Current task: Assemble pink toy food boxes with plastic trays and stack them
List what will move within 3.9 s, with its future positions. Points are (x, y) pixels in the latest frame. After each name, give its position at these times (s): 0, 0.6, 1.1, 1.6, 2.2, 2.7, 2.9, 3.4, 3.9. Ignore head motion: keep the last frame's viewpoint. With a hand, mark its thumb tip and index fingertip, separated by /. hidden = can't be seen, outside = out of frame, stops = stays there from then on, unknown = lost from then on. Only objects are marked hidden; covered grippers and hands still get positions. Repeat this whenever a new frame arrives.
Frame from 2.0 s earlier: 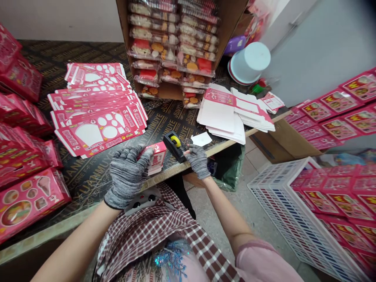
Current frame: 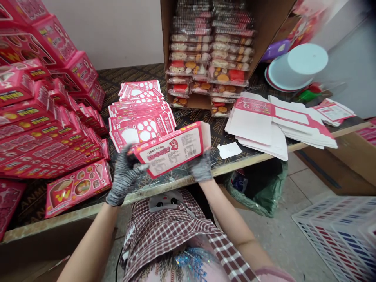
pink toy food box: (172, 150) (169, 159) (168, 161) (170, 162) (171, 159) (182, 157) (184, 157) (186, 159) (186, 160)
right hand: (206, 143)/(180, 143) (184, 138)/(180, 138) (187, 141)/(182, 142) (184, 147)/(182, 146) (186, 150)/(184, 148) (215, 154)/(217, 153) (209, 160)/(210, 161) (215, 167)/(214, 166) (222, 163)/(215, 161)

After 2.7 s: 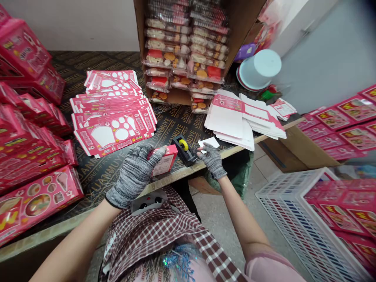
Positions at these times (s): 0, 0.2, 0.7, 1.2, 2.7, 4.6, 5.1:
pink toy food box: (164, 161) (164, 161) (164, 161) (166, 161) (141, 167) (23, 202) (23, 202)
pink toy food box: (115, 132) (115, 132) (115, 132) (115, 132) (115, 132) (123, 145) (124, 162)
right hand: (196, 151)/(198, 149) (191, 157)/(192, 157) (196, 164)/(196, 163) (203, 160)/(197, 158) (148, 178)/(140, 169) unknown

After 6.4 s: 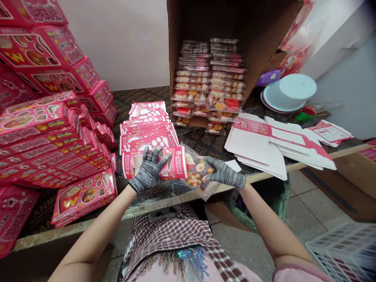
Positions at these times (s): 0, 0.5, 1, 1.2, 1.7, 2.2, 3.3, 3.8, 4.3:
pink toy food box: (154, 164) (159, 176) (152, 182) (164, 185) (174, 174) (178, 169) (178, 173) (176, 176) (171, 180)
clear plastic tray of toy food: (199, 172) (193, 200) (200, 191) hidden hidden hidden hidden hidden hidden
left hand: (167, 182)/(168, 155) (165, 189)/(174, 169) (167, 192)/(175, 173) (176, 196)/(181, 173) (164, 172)/(159, 155) (172, 182)/(170, 173) (169, 187)/(169, 175) (169, 180)/(168, 171) (160, 173)/(161, 172)
right hand: (203, 179)/(198, 160) (194, 199)/(188, 183) (205, 191)/(196, 170) (191, 179)/(189, 160) (182, 175)/(181, 168) (217, 168)/(225, 161) (187, 173)/(188, 163) (191, 158)/(188, 159) (191, 161)/(185, 154)

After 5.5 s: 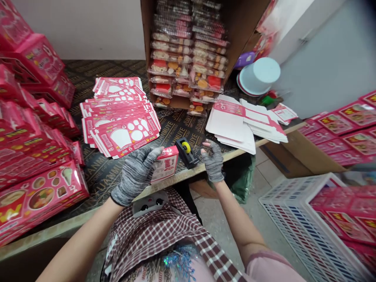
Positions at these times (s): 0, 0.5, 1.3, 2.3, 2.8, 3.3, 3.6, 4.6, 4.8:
left hand: (156, 161)/(164, 150) (156, 162)/(166, 155) (158, 163)/(164, 154) (134, 158)/(117, 141) (145, 155)/(150, 148) (144, 151)/(145, 145) (151, 166)/(149, 162) (163, 165)/(172, 155) (164, 166)/(172, 158)
right hand: (198, 150)/(199, 146) (196, 156)/(196, 158) (195, 165)/(186, 162) (175, 169)/(155, 177) (176, 137)/(171, 136) (173, 143)/(171, 138) (182, 147)/(174, 149) (200, 153)/(200, 150) (194, 158)/(196, 158)

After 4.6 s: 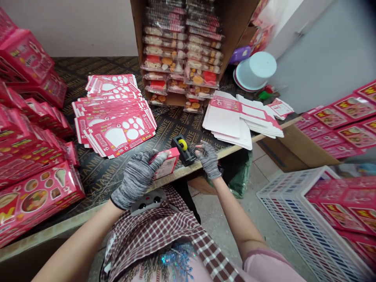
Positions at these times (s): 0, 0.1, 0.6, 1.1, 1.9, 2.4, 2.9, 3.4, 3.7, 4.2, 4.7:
pink toy food box: (165, 163) (165, 163) (166, 163) (167, 162) (168, 160) (169, 164) (102, 182) (15, 205) stops
left hand: (157, 164)/(166, 153) (158, 165)/(166, 156) (157, 164)/(166, 154) (156, 163)/(164, 153) (163, 169)/(166, 160) (160, 170)/(162, 163) unknown
right hand: (195, 150)/(195, 148) (190, 156)/(192, 156) (194, 161)/(196, 163) unknown

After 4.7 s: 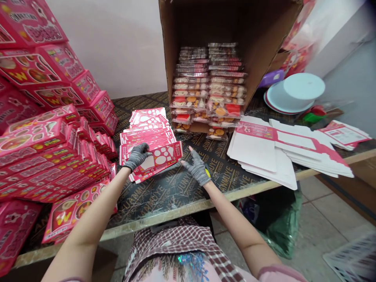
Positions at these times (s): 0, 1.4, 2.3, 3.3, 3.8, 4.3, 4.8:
pink toy food box: (156, 160) (153, 175) (164, 174) (175, 181) (184, 178) (176, 186) (179, 187)
clear plastic tray of toy food: (217, 135) (215, 129) (202, 204) hidden hidden hidden hidden
left hand: (150, 153)/(148, 151) (166, 178)/(162, 158) (165, 189)/(180, 175) (164, 186)/(163, 164) (173, 194)/(171, 182) (163, 182)/(167, 177) (169, 186)/(167, 185)
right hand: (182, 161)/(186, 148) (207, 134)/(205, 131) (194, 199)/(189, 191) (180, 191)/(178, 182) (194, 164)/(187, 162) (184, 174)/(182, 166) (191, 176)/(186, 177)

